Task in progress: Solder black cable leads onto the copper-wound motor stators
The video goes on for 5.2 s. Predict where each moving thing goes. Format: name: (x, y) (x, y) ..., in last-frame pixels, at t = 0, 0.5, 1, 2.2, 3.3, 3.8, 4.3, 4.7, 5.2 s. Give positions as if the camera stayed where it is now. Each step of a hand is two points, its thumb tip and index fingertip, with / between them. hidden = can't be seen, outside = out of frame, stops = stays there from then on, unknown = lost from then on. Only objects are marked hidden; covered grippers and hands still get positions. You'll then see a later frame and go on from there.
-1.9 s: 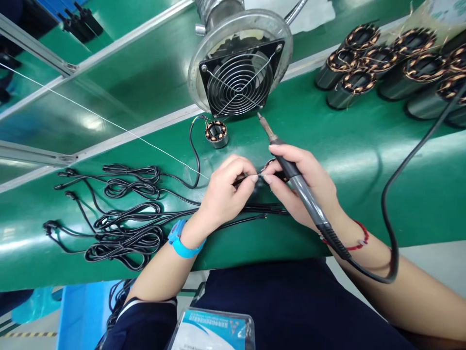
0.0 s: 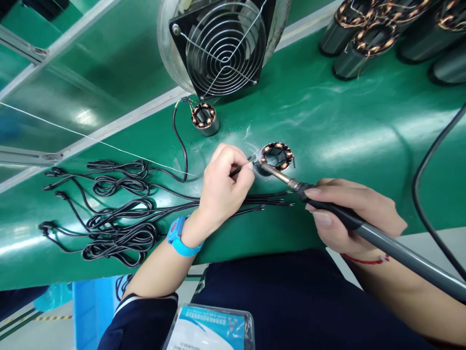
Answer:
soldering iron: (357, 224) (339, 189) (303, 171) (302, 168) (363, 240) (361, 237) (350, 186) (303, 176) (288, 171)
thin silver solder wire: (102, 143) (96, 141) (86, 138) (92, 136) (105, 149) (108, 150) (101, 149) (110, 150) (114, 150)
left hand: (247, 164)/(245, 173) (247, 163)/(246, 171) (246, 165)/(247, 173) (243, 168)/(248, 172) (250, 176)/(254, 178) (250, 176)/(254, 178) (249, 175)/(254, 177) (249, 174)/(253, 175) (248, 166)/(248, 168)
right hand: (313, 205)/(299, 193) (292, 175)/(298, 132) (272, 165)/(268, 129) (272, 158)/(264, 130) (314, 217)/(312, 216) (309, 215)/(307, 205) (302, 177)/(304, 141) (274, 167)/(263, 139) (263, 159)/(258, 134)

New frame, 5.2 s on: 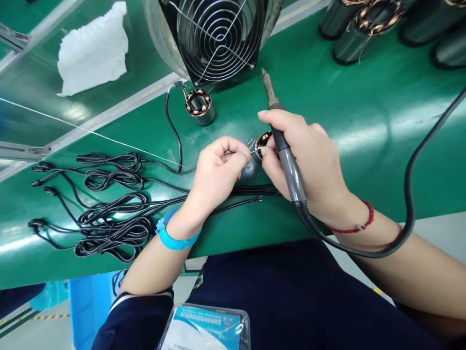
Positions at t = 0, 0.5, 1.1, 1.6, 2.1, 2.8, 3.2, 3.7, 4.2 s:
soldering iron: (286, 157) (359, 219) (354, 219) (357, 214) (353, 170) (302, 155) (292, 156) (292, 160) (315, 143)
copper-wound motor stator: (265, 147) (272, 148) (272, 148) (272, 148) (272, 148) (267, 147) (265, 149) (276, 138) (224, 120)
bundled black power cable: (114, 180) (110, 179) (116, 178) (119, 177) (116, 176) (96, 177) (91, 171) (102, 160) (61, 167)
thin silver solder wire: (98, 135) (96, 132) (102, 137) (105, 137) (99, 134) (79, 124) (71, 133) (75, 135) (4, 72)
left hand: (244, 155)/(245, 156) (245, 162)/(245, 164) (243, 163)/(247, 165) (244, 159)/(246, 163) (243, 160)/(248, 162) (246, 158)/(243, 151) (249, 154)/(242, 158) (252, 147)/(250, 161) (200, 116)/(205, 122)
right hand: (260, 146)/(255, 118) (312, 202)/(298, 186) (314, 204)/(300, 192) (309, 198)/(297, 186) (301, 159)/(296, 119) (272, 152)/(256, 118) (264, 162)/(253, 125) (264, 153)/(252, 132) (282, 141)/(280, 104)

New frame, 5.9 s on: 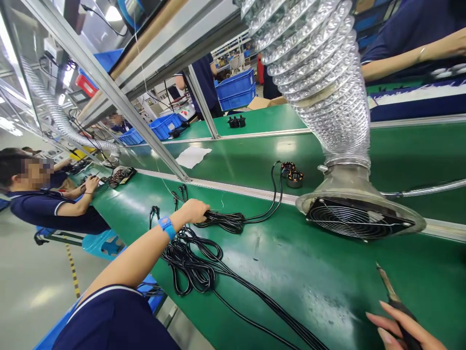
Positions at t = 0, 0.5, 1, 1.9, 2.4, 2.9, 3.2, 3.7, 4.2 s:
bundled black power cable: (222, 224) (217, 139) (202, 170) stops
bundled black power cable: (222, 217) (216, 133) (204, 166) stops
bundled black power cable: (195, 249) (195, 249) (195, 249) (200, 249) (194, 256) (196, 229) (203, 221) (205, 224) (209, 228)
bundled black power cable: (193, 267) (193, 267) (193, 267) (193, 267) (193, 267) (197, 252) (206, 244) (186, 253) (190, 252)
left hand: (205, 222)/(207, 215) (205, 112)/(199, 103) (278, 271)/(271, 272) (188, 242)/(197, 237) (176, 254)/(184, 250) (177, 231)/(181, 224) (186, 221)/(193, 206) (178, 241)/(188, 236) (278, 297)/(281, 294)

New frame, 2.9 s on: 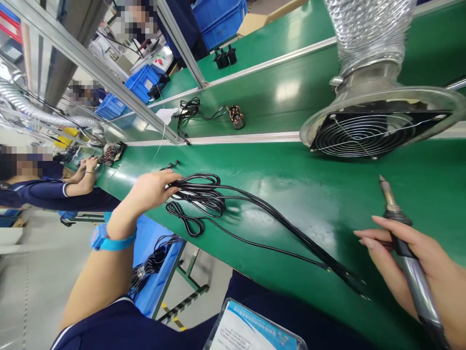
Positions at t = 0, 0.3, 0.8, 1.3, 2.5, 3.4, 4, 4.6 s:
soldering iron: (409, 264) (409, 261) (405, 259) outside (395, 264) (393, 253) (394, 253) (427, 251)
copper-wound motor stator: hidden hidden hidden outside (367, 228) (371, 226) (368, 228) (392, 229)
bundled black power cable: (197, 182) (203, 174) (206, 178) (209, 178) (211, 178) (211, 178) (212, 177) (215, 178)
bundled black power cable: (202, 201) (210, 195) (193, 205) stops
thin silver solder wire: (162, 131) (162, 131) (162, 131) (162, 131) (212, 119) (219, 126) (230, 120) (224, 130)
left hand: (178, 186)/(181, 180) (186, 177)/(190, 162) (183, 196)/(192, 191) (282, 223)/(285, 221) (320, 187)/(317, 196) (340, 204)/(337, 204) (322, 212)/(323, 220) (350, 238)/(346, 239)
right hand: (368, 243)/(371, 212) (373, 241)/(373, 214) (368, 236)/(367, 216) outside/(462, 241) (371, 244)/(350, 228) (357, 239)/(364, 211) (358, 239)/(363, 212) (366, 231)/(403, 208)

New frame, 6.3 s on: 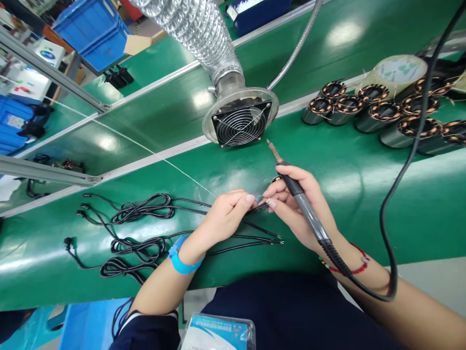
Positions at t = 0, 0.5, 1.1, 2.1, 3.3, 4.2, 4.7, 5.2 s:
soldering iron: (301, 199) (298, 205) (337, 220) (328, 219) (295, 194) (283, 190) (325, 224) (326, 234)
thin silver solder wire: (146, 149) (142, 153) (150, 165) (158, 167) (155, 154) (157, 159) (162, 166) (170, 170)
left hand: (255, 193)/(255, 215) (268, 206)/(261, 208) (260, 186)/(259, 190) (259, 184)/(258, 188) (259, 184)/(256, 189) (254, 187)/(255, 190) (256, 189)/(258, 192) (257, 189)/(259, 192)
right hand: (267, 200)/(276, 170) (268, 204)/(270, 180) (306, 209)/(299, 202) (298, 208)/(292, 198) (270, 188)/(268, 165) (268, 184)/(262, 164) (295, 216)/(301, 196) (298, 221)/(291, 213)

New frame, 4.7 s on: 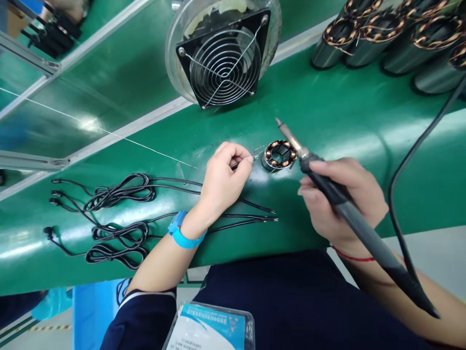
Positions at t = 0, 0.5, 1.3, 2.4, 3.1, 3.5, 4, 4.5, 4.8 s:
soldering iron: (339, 199) (338, 211) (331, 190) (297, 167) (298, 164) (356, 214) (356, 221) (349, 213) (342, 175)
bundled black power cable: (120, 192) (128, 191) (124, 191) (112, 194) (118, 193) (128, 190) (136, 189) (136, 190) (131, 190)
thin silver solder wire: (109, 133) (124, 139) (119, 136) (115, 111) (110, 131) (122, 142) (129, 146) (130, 145) (124, 144)
left hand: (247, 160)/(249, 164) (248, 160)/(250, 164) (246, 158)/(250, 161) (257, 163)/(262, 165) (247, 165)/(251, 168) (252, 172)/(256, 175) stops
right hand: (296, 190)/(308, 162) (298, 196)/(291, 186) (291, 179)/(299, 143) (265, 159)/(262, 126) (272, 158)/(266, 125) (310, 194)/(315, 172) (313, 206)/(307, 194) (303, 199)/(311, 176) (299, 165)/(288, 134)

